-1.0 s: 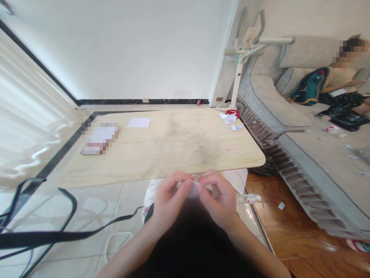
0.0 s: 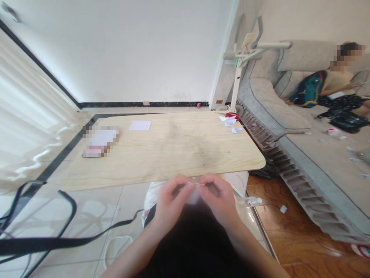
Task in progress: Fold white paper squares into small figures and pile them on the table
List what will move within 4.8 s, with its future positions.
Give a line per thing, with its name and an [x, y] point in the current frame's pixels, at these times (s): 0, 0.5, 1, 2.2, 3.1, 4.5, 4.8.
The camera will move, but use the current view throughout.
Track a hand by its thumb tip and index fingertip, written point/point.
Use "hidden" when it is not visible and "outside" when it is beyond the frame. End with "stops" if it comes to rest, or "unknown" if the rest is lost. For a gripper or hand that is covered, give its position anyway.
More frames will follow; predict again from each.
small folded white paper: [194, 195] [194, 194] [191, 197] [189, 206] [190, 191] stops
left hand: [192, 184]/[194, 188] [192, 184]/[195, 189] [190, 185]/[190, 191] [189, 186]/[183, 202] [190, 177]/[189, 188] [190, 179]/[187, 194] [192, 180]/[186, 194]
right hand: [198, 185]/[198, 187] [198, 186]/[198, 187] [195, 187]/[196, 192] [193, 191]/[201, 202] [193, 179]/[198, 188] [192, 181]/[197, 192] [193, 182]/[198, 192]

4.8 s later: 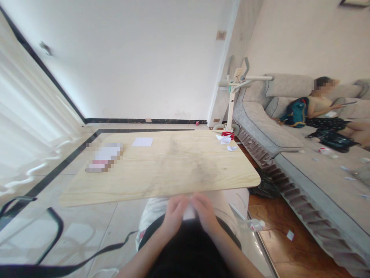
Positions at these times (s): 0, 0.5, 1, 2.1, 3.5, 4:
small folded white paper: [189, 211] [189, 211] [187, 210] [186, 210] [188, 204] [189, 203]
left hand: [190, 196]/[184, 211] [189, 197]/[187, 210] [187, 196]/[185, 209] [190, 197]/[192, 207] stops

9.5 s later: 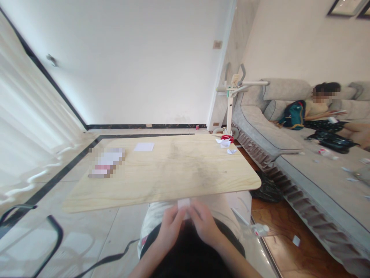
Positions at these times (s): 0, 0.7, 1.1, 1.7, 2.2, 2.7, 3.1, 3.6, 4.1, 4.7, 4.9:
left hand: [185, 206]/[188, 219] [185, 207]/[186, 221] [184, 206]/[184, 221] [182, 206]/[186, 219] [185, 204]/[188, 220] [185, 206]/[185, 226] [184, 204]/[185, 224] [186, 203]/[188, 222] [195, 208]/[194, 224] [194, 210]/[196, 216] [195, 212]/[196, 217]
right hand: [188, 206]/[191, 218] [187, 206]/[188, 217] [187, 205]/[187, 217] [187, 207]/[186, 218] [189, 207]/[191, 219] [191, 207]/[195, 220] [190, 207]/[193, 220] [190, 208]/[195, 222] [194, 204]/[197, 216] [195, 201]/[197, 213] [194, 200]/[196, 210]

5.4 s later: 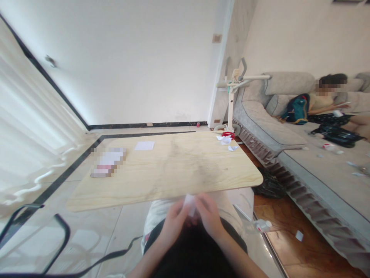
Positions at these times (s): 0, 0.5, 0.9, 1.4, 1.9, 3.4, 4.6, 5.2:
left hand: [192, 202]/[196, 213] [190, 201]/[194, 212] [191, 202]/[193, 214] [191, 201]/[193, 213] [191, 201]/[193, 209] [185, 200]/[188, 205] [185, 199]/[186, 208] [189, 203]/[190, 216]
right hand: [195, 197]/[194, 206] [192, 199]/[193, 206] [193, 198]/[195, 209] [193, 198]/[197, 210] [194, 198]/[197, 209] [195, 200]/[198, 209] [191, 203]/[192, 212] [190, 200]/[192, 214]

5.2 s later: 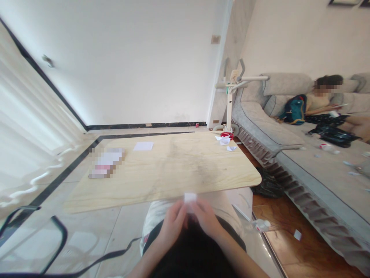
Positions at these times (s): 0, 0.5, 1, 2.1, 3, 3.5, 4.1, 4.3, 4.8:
small folded white paper: [190, 201] [191, 201] [195, 199] [189, 205] [189, 212] [188, 214] [187, 208] [187, 208] [184, 208]
left hand: [188, 203]/[189, 216] [192, 206]/[191, 224] [190, 206]/[190, 222] [185, 202]/[186, 209] [185, 201]/[187, 200] [185, 202]/[185, 200] [185, 203]/[188, 202] [186, 203]/[190, 205] [184, 200]/[187, 204]
right hand: [189, 200]/[191, 214] [191, 201]/[194, 213] [195, 197]/[197, 209] [191, 199]/[193, 209] [192, 200]/[188, 196] [190, 203]/[186, 201] [190, 201]/[188, 200] [190, 201]/[189, 203] [189, 206]/[184, 203]

